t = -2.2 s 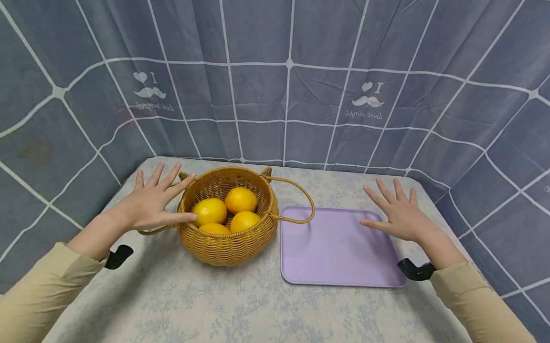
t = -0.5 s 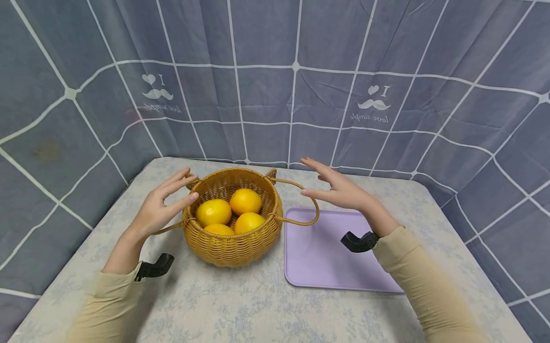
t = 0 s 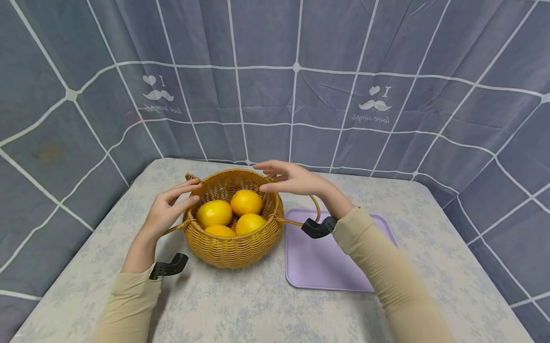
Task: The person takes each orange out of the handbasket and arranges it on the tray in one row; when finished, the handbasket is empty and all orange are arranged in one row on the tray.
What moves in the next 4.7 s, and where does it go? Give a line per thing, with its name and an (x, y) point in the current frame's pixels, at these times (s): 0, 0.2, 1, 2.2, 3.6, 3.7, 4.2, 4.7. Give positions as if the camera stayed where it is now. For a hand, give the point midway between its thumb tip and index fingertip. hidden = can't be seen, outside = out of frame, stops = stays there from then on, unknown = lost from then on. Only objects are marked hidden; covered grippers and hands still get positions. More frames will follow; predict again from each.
orange: (247, 203) (247, 203) (247, 203) (242, 208) (239, 203) (239, 203) (238, 202) (232, 202)
right hand: (255, 178) (243, 180) (223, 194) (231, 211) (229, 206) (229, 206) (227, 204) (223, 198)

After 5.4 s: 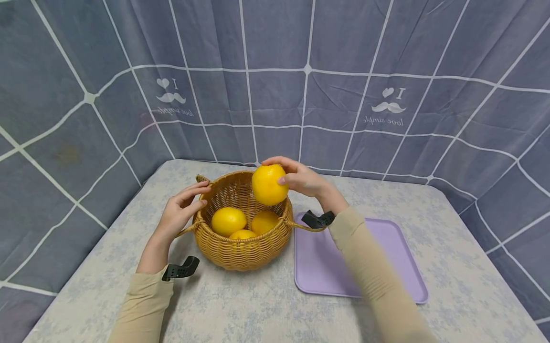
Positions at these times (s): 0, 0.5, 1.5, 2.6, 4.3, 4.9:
orange: (270, 185) (314, 191) (345, 233) (311, 240) (307, 240) (307, 237)
right hand: (267, 173) (314, 175) (343, 228) (312, 237) stops

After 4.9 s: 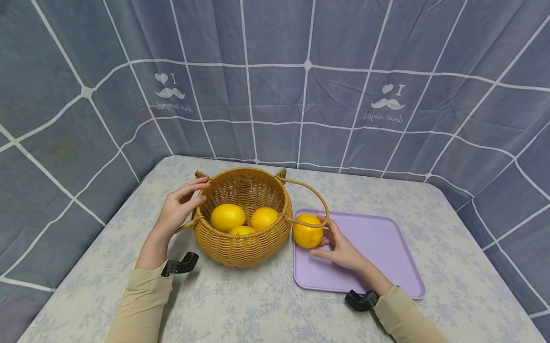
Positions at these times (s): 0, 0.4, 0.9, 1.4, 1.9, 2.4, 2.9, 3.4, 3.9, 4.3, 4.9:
right hand: (312, 235) (312, 234) (316, 235) (340, 225) (309, 184) (246, 159) (216, 169) (216, 189) (214, 207) (217, 217) (219, 216)

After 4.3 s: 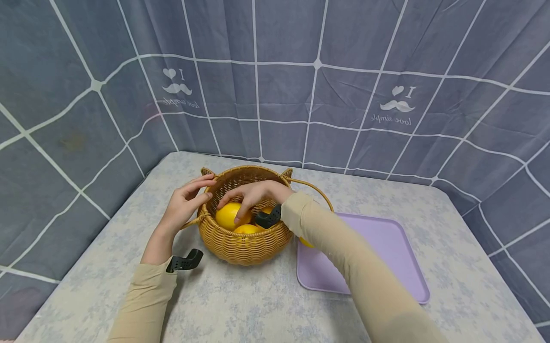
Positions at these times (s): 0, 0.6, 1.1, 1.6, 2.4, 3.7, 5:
orange: (233, 216) (236, 217) (238, 218) (239, 216) (241, 211) (312, 184) (355, 230)
right hand: (223, 215) (225, 214) (226, 218) (228, 215) (232, 209) (310, 174) (353, 219)

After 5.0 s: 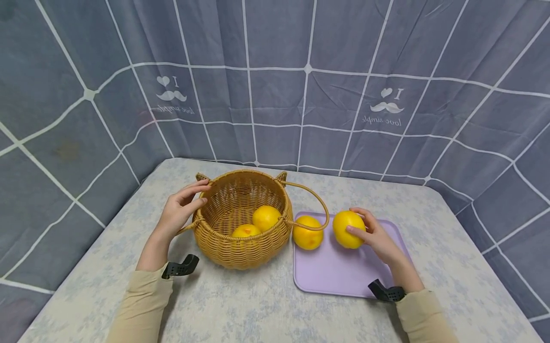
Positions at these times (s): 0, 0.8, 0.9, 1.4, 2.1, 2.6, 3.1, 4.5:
orange: (349, 230) (344, 236) (344, 236) (341, 236) stops
right hand: (347, 219) (340, 225) (340, 225) (338, 228) (336, 234) (337, 234) (349, 226) (269, 182)

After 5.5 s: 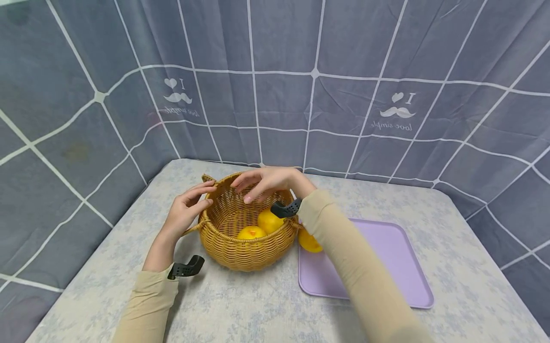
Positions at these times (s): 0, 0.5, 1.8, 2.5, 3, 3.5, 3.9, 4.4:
orange: (271, 222) (271, 222) (267, 230) (263, 232) (256, 234) (254, 237) (252, 238) (249, 238)
orange: (251, 233) (251, 233) (251, 233) (235, 235) (224, 230) stops
right hand: (236, 195) (236, 208) (242, 222) (245, 224) (246, 227) (243, 230) stops

